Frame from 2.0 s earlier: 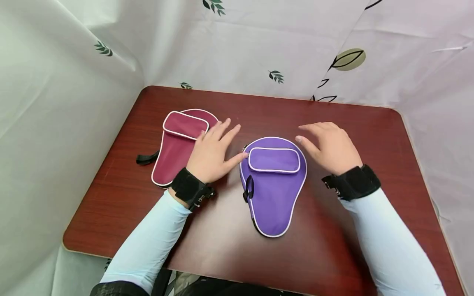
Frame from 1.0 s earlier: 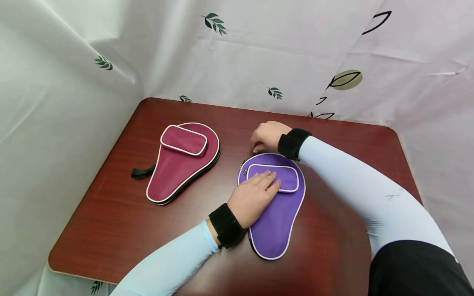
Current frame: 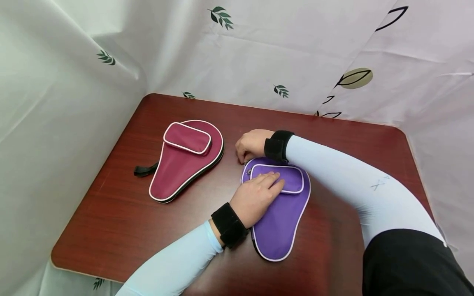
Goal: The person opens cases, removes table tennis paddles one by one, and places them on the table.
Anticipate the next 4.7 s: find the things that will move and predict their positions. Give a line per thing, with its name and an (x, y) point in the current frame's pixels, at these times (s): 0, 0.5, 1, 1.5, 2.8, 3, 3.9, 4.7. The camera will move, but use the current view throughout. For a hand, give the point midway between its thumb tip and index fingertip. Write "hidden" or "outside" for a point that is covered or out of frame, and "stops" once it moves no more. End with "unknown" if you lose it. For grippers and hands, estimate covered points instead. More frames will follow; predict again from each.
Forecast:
right hand: (246, 163) (250, 161) (255, 156) (259, 155) (275, 152) (278, 152) (290, 153) (298, 157)

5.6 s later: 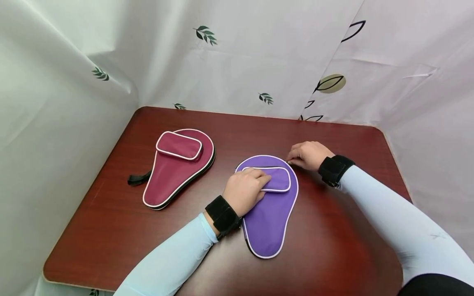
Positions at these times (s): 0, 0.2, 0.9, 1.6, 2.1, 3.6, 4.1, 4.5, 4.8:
purple paddle case: (267, 202) (267, 204) (268, 207) (268, 207) (267, 206) (263, 190) (262, 189) (261, 186) (260, 183)
left hand: (270, 185) (269, 185) (270, 189) (270, 188) (270, 186) (264, 172) (263, 170) (262, 167) (261, 164)
right hand: (291, 163) (291, 165) (295, 170) (297, 172) (299, 174) (299, 174) (297, 176) (296, 180) (294, 183)

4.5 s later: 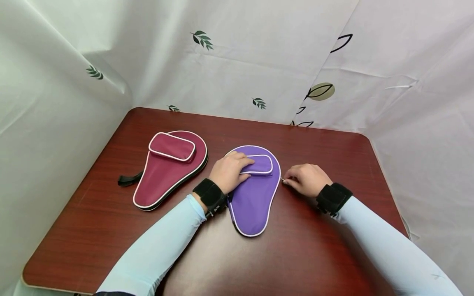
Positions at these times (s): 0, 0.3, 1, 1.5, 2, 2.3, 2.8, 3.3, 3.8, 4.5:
right hand: (287, 182) (285, 185) (279, 193) (276, 205) (274, 214) (273, 219) (269, 231) (257, 239) (246, 240) (238, 231)

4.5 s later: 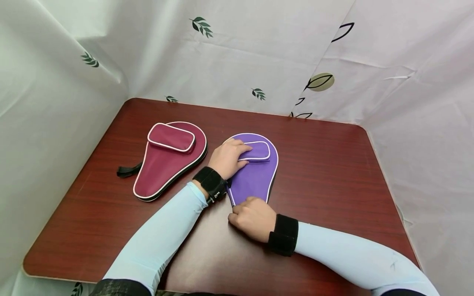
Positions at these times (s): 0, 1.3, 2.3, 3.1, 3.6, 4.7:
purple paddle case: (250, 173) (249, 173) (250, 172) (248, 171) (247, 170) (230, 176)
red table tennis paddle: hidden hidden hidden hidden (265, 163) (249, 165)
left hand: (252, 155) (273, 178) (269, 184) (261, 180) (253, 178) (212, 183)
right hand: (240, 221) (281, 170) (279, 170) (273, 177) (261, 188) (257, 192)

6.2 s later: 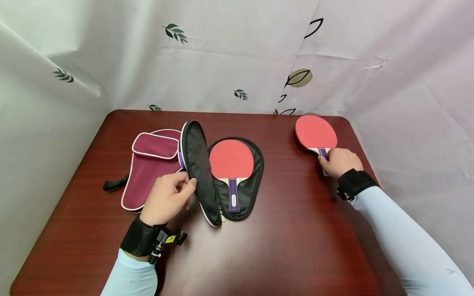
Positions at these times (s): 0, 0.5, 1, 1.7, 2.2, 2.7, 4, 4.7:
red table tennis paddle: (318, 140) (336, 136) stops
red table tennis paddle: (232, 168) (232, 168) (232, 168) (232, 168) (232, 168) (229, 168) (232, 162) (272, 142)
right hand: (329, 163) (347, 157) (352, 159) (353, 159) (284, 176) (239, 192) (244, 186) (279, 164)

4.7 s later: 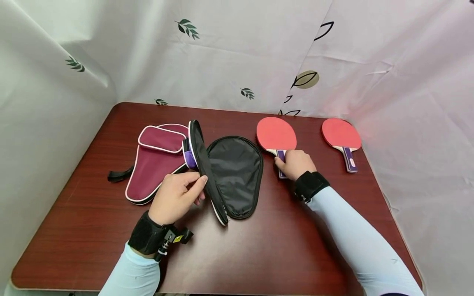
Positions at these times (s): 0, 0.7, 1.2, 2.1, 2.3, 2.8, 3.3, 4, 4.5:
purple paddle case: (225, 174) (226, 174) (226, 174) (229, 173) (231, 173) (234, 171) stops
red table tennis paddle: (278, 141) (289, 138) stops
left hand: (204, 188) (205, 187) (206, 187) (225, 181) (234, 179) (250, 177) (259, 181) (260, 183) (255, 190)
right hand: (283, 164) (295, 157) (293, 155) (243, 188) (239, 195) (250, 194) (260, 195) (262, 196) (263, 198)

